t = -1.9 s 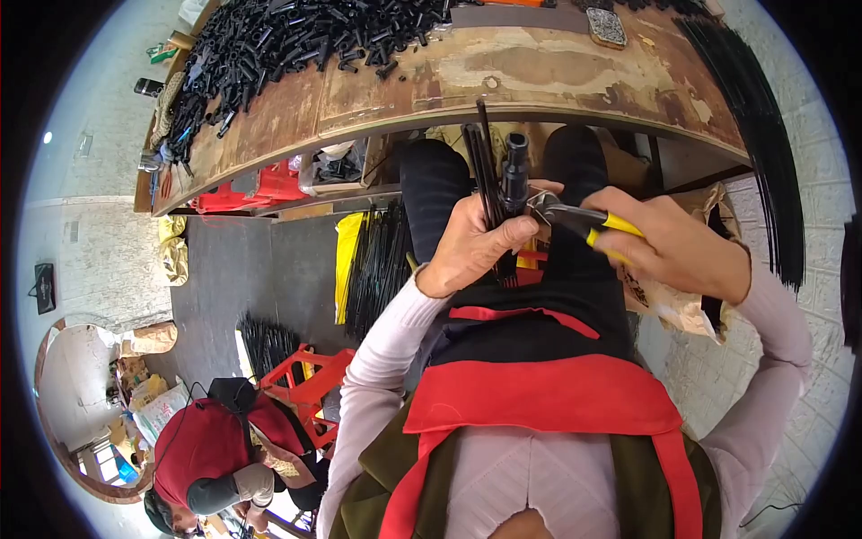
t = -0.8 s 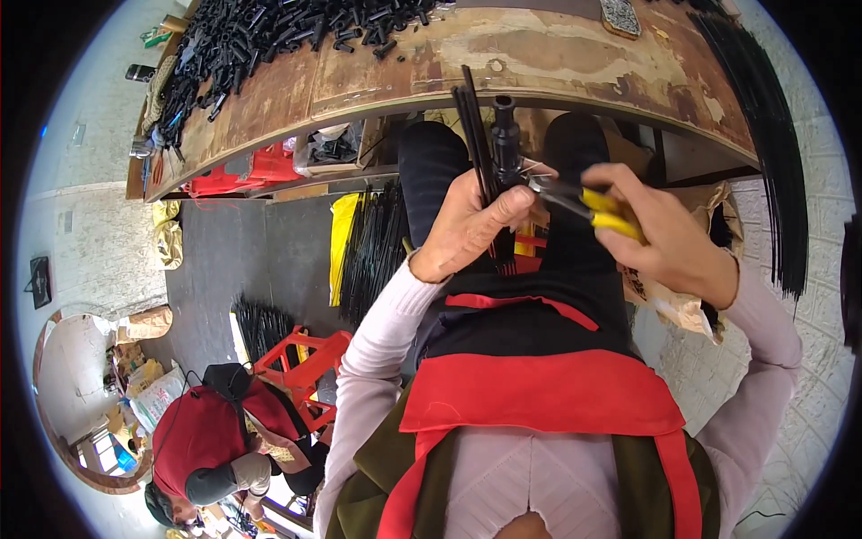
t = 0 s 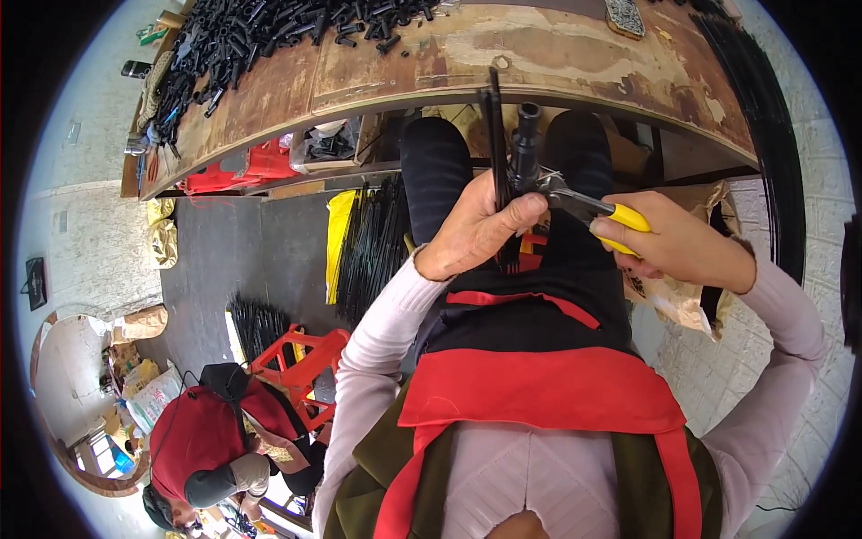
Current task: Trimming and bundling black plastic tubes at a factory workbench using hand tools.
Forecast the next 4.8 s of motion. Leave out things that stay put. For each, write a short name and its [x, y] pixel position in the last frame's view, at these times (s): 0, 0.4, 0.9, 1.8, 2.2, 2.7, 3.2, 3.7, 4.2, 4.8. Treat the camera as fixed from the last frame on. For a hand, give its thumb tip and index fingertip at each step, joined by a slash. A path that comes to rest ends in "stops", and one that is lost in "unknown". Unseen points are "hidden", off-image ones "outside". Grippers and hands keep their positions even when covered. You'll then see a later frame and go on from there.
yellow-handled end-cutting pliers: [598, 214] [612, 211] [590, 190] [593, 186] [599, 170] [589, 168] [588, 174] [586, 191] [588, 217] [591, 226]
bundle of black umbrella ribs with plastic runner: [509, 178] [523, 176] [496, 171] [506, 173] [521, 160] [505, 163] [505, 165] [505, 174] [503, 179] [512, 189]
left hand: [543, 199]/[542, 210] [557, 197]/[552, 198] [533, 187]/[530, 182] [548, 198]/[542, 181] [555, 181]/[547, 163] [561, 174]/[555, 143] [552, 184]/[558, 157] [551, 203]/[557, 175] [552, 212]/[549, 191] [557, 229]/[550, 201]
right hand: [595, 233]/[616, 247] [608, 224]/[638, 242] [616, 208]/[586, 155] [633, 193]/[603, 142] [620, 201]/[619, 147] [615, 206]/[609, 152] [619, 214]/[611, 159] [615, 226]/[605, 168] [596, 240]/[586, 214] [603, 252]/[598, 241]

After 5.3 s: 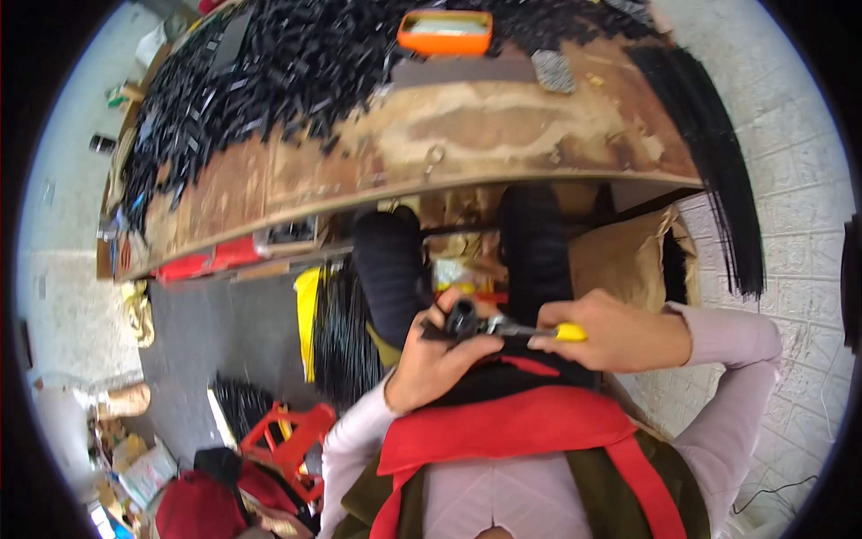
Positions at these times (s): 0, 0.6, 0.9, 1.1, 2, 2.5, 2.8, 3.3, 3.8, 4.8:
yellow-handled end-cutting pliers: [539, 330] [552, 70] [555, 58] [578, 48] [551, 282] [546, 258] [545, 255] [529, 272] [532, 281] [524, 333]
bundle of black umbrella ribs with plastic runner: [451, 327] [446, 217] [452, 227] [450, 244] [434, 306] [441, 297] [436, 296] [442, 303] [436, 303] [433, 307]
left hand: [496, 343]/[490, 317] [471, 216]/[476, 203] [477, 229]/[484, 217] [480, 252]/[488, 235] [437, 330]/[474, 264] [449, 320]/[487, 262] [441, 317]/[483, 259] [442, 335]/[482, 258] [435, 331]/[475, 249] [435, 330]/[476, 301]
right hand: [540, 345]/[554, 337] [563, 82]/[562, 71] [557, 72]/[560, 68] [560, 56]/[564, 62] [487, 319]/[490, 300] [501, 298]/[495, 282] [496, 288]/[496, 277] [489, 298]/[484, 296] [475, 312]/[480, 296] [524, 347]/[534, 344]

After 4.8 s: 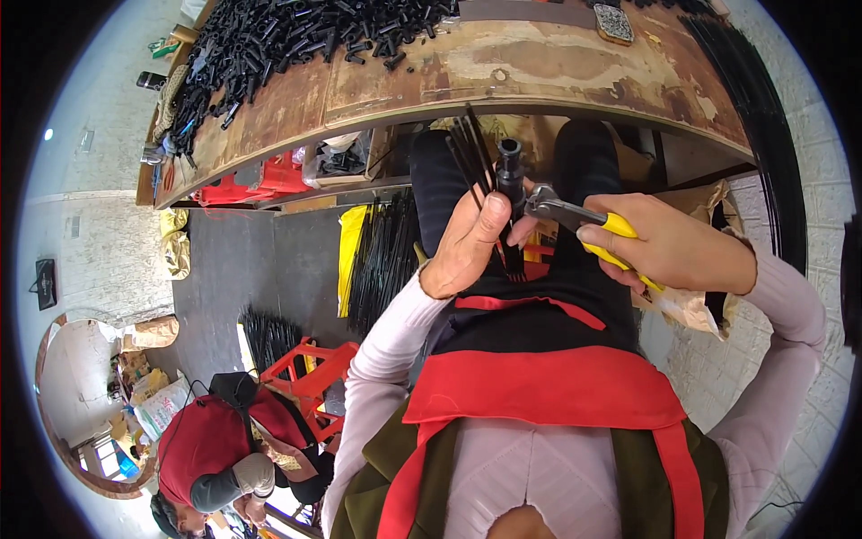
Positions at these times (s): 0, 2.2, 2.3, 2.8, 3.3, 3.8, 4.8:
yellow-handled end-cutting pliers: [587, 224] [624, 80] stops
bundle of black umbrella ribs with plastic runner: [496, 189] [546, 214] [544, 215] [549, 209] [565, 220] [547, 185] [531, 152]
left hand: [498, 203]/[538, 196] [551, 188]/[557, 167] [549, 195]/[549, 173] [558, 198]/[537, 186] [567, 231]/[567, 214] [553, 175]/[554, 167] [550, 131]/[549, 116]
right hand: [585, 243]/[593, 249] [561, 193]/[570, 181] [558, 192]/[569, 179] [564, 200]/[589, 182] [585, 233]/[606, 203] [590, 155]/[592, 140] [570, 26]/[553, 19]

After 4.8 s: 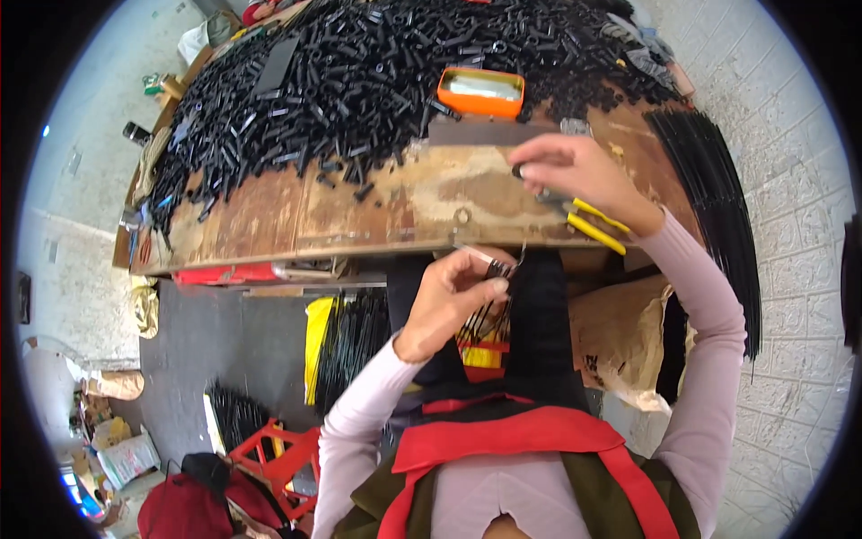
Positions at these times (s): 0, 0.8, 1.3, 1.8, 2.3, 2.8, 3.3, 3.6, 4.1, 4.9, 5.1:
bundle of black umbrella ribs with plastic runner: [485, 310] [511, 370] [515, 380] [520, 382] [562, 378] [589, 358] [500, 364] [469, 362] [458, 339] [456, 314] [463, 300]
small round black plastic cap: [519, 171] [559, 306] [563, 329] [565, 334] [611, 344] [619, 331] [505, 307] [450, 301] [420, 288] [437, 245] [450, 244]
left hand: [504, 289]/[504, 272] [540, 346]/[554, 318] [546, 350]/[556, 334] [547, 356]/[550, 333] [586, 351]/[591, 343] [596, 345]/[591, 330] [521, 336]/[501, 292] [471, 319]/[446, 282] [431, 309]/[437, 269] [457, 256]/[453, 234] [469, 259]/[479, 244]
right hand: [533, 171]/[517, 160] [572, 309]/[562, 296] [581, 332]/[574, 320] [576, 349]/[576, 336] [611, 361]/[625, 344] [617, 351]/[629, 336] [509, 343]/[507, 329] [464, 337]/[463, 323] [456, 324]/[460, 320] [563, 262]/[565, 249] [584, 228]/[591, 200]

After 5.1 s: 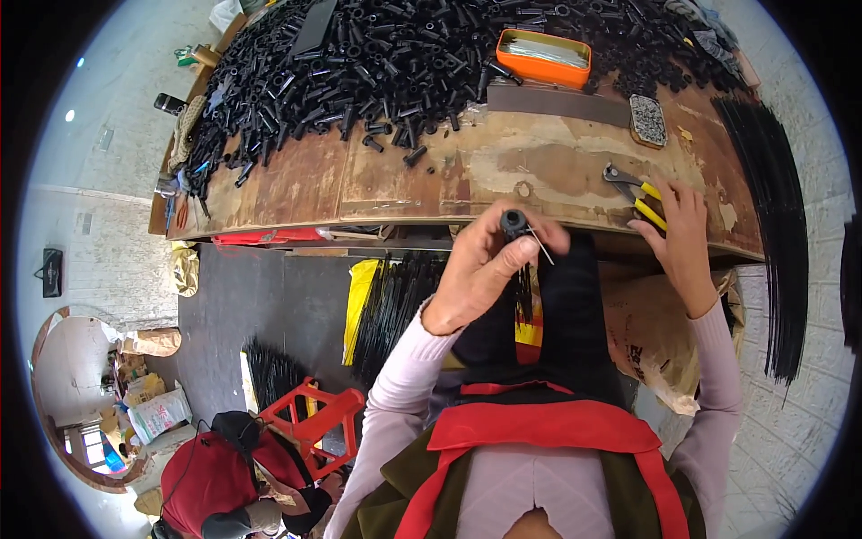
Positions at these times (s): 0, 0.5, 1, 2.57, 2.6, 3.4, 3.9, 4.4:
yellow-handled end-cutting pliers: [638, 195] [634, 267] [598, 340] [590, 361] [590, 361] [605, 385] [605, 389] [594, 370]
bundle of black umbrella ribs with plastic runner: [523, 286] [531, 322] [521, 392] [516, 387] [516, 386] [537, 385] [532, 388] [525, 370]
small round black plastic cap: [513, 222] [529, 268] [532, 346] [527, 364] [526, 362] [547, 373] [542, 371] [526, 349]
left hand: [534, 242]/[544, 224] [556, 288]/[547, 283] [555, 376]/[542, 355] [555, 390]/[569, 332] [555, 391]/[570, 334] [571, 402]/[588, 354] [560, 408]/[589, 363] [549, 396]/[576, 330]
right hand: [650, 215]/[660, 185] [629, 280]/[614, 272] [638, 328]/[606, 301] [627, 346]/[610, 315] [627, 349]/[609, 317] [606, 430]/[616, 374] [615, 427]/[611, 382] [606, 414]/[613, 370]

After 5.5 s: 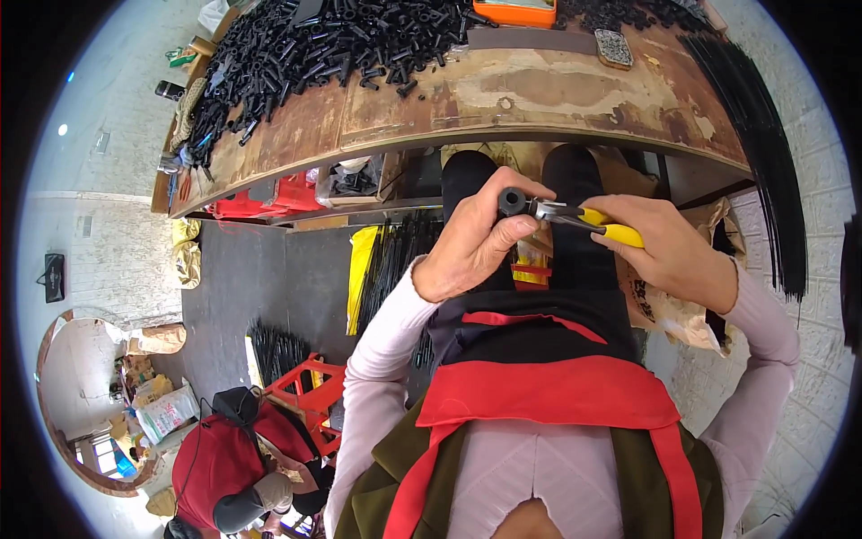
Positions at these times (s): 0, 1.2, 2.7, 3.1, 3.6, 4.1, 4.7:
yellow-handled end-cutting pliers: [582, 218] [607, 50] [632, 30] [639, 155] [634, 168] [628, 161] [570, 160]
bundle of black umbrella ribs with plastic runner: [516, 224] [540, 154] [498, 264] [539, 237] [535, 243] [530, 237] [504, 232]
small round black plastic cap: [510, 201] [528, 122] [497, 202] [560, 169] [556, 178] [546, 175] [489, 154]
left hand: [538, 220]/[542, 198] [550, 123]/[553, 115] [488, 209]/[525, 173] [549, 170]/[584, 146] [545, 177]/[580, 154] [539, 178]/[570, 150] [471, 154]/[515, 121]
right hand: [607, 239]/[594, 206] [626, 58]/[621, 50] [617, 49]/[617, 54] [593, 181]/[588, 176] [583, 196]/[577, 185] [573, 191]/[570, 183] [573, 194]/[582, 197]

